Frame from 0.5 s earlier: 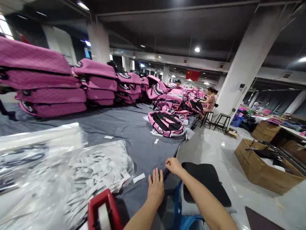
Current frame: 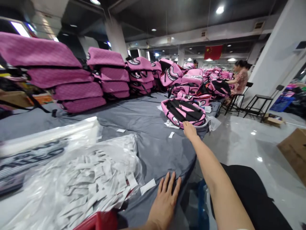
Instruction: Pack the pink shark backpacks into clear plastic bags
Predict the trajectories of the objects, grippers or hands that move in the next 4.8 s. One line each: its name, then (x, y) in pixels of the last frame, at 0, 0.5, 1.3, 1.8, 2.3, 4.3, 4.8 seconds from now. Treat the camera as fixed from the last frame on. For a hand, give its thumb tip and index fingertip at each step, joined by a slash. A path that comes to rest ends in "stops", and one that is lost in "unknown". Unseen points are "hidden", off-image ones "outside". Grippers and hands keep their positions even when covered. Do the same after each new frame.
right hand: (185, 129)/(182, 124) (180, 118)/(184, 121) unknown

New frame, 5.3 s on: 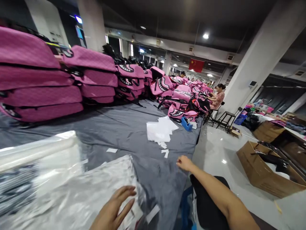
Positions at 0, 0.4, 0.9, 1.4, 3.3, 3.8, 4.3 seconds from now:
stack of white paper sheets: (161, 130) (161, 130) (161, 127) (166, 124) (166, 127) (154, 139) (147, 145)
bunch of small white packets: (163, 146) (163, 146) (163, 146) (163, 146) (156, 120) hidden hidden
right hand: (178, 164)/(177, 164) (172, 138)/(171, 139) (158, 134)/(161, 133) (170, 126)/(173, 123) (167, 128)/(171, 125) (157, 140)/(159, 134) unknown

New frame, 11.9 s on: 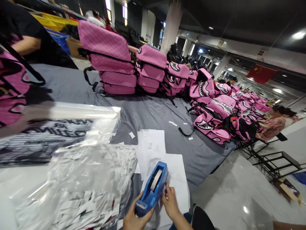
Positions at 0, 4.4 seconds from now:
blue tape dispenser: (153, 188) (160, 167)

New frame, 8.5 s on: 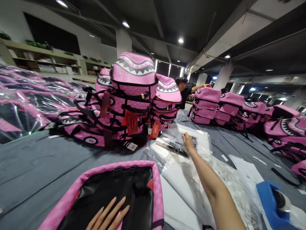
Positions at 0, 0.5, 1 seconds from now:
clear plastic bag: (184, 141) (131, 191) outside
right hand: (182, 137)/(180, 138) (127, 205)/(130, 206) outside

